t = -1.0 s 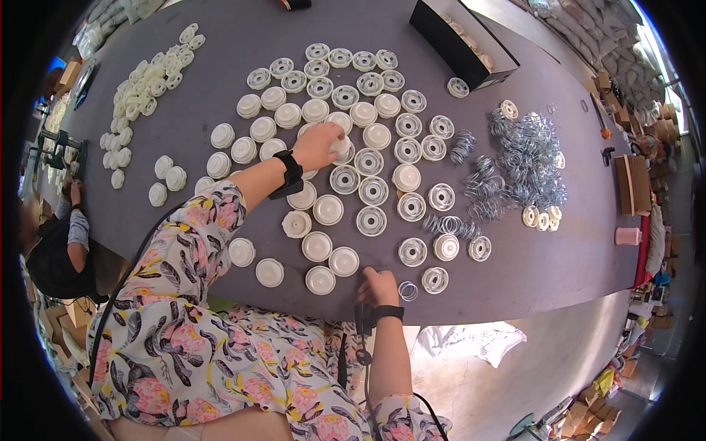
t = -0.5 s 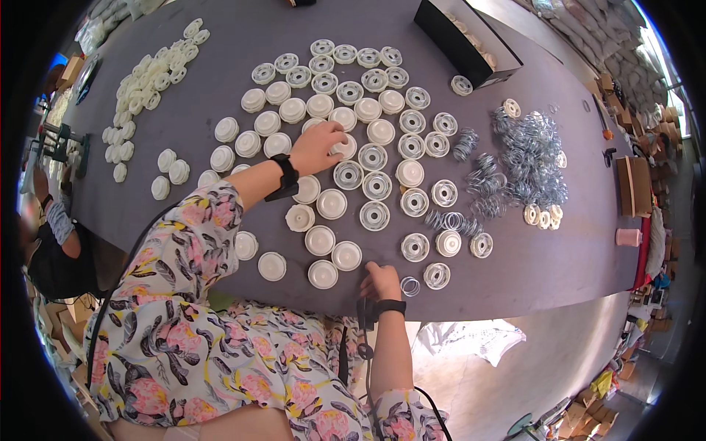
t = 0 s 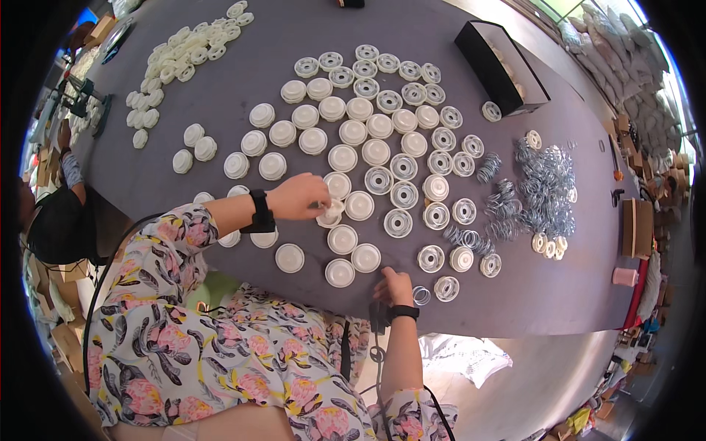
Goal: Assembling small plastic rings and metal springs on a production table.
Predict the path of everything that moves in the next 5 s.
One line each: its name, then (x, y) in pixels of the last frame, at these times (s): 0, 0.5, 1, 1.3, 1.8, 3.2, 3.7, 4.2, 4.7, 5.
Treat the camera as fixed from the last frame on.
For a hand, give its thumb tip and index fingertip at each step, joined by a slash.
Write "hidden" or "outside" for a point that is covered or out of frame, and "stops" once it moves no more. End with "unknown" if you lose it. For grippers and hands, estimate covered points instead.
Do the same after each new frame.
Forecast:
white round plastic cap: (330, 211) (381, 178) (383, 176) (381, 174) (379, 182) (372, 181) (374, 185) (374, 185) hidden hidden
white round plastic cap: hidden (327, 216) (327, 216) (327, 216) (327, 216) (327, 216) (364, 209) (406, 191) stops
left hand: (322, 216)/(324, 207) (376, 174)/(376, 168) (373, 186)/(388, 172) (374, 183)/(387, 162) (366, 193)/(377, 181) (360, 189)/(361, 180) (348, 207)/(349, 201) (401, 181)/(399, 183) (395, 198)/(407, 184) (390, 193)/(411, 178)

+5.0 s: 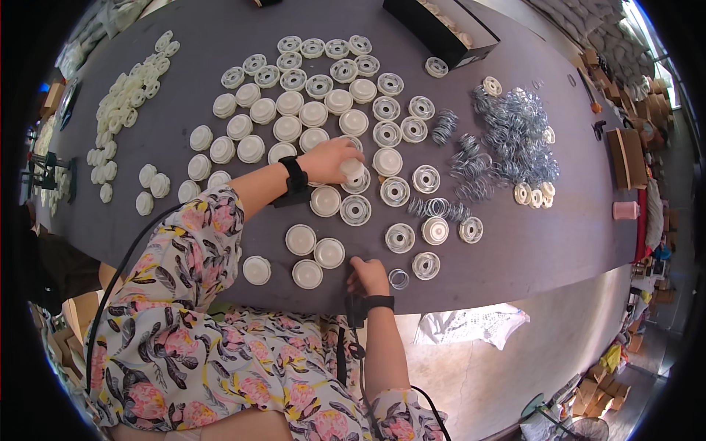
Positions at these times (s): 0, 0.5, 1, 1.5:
left hand: (344, 178)/(361, 158) (344, 187)/(361, 170) (346, 188)/(365, 177) (346, 188)/(358, 180)

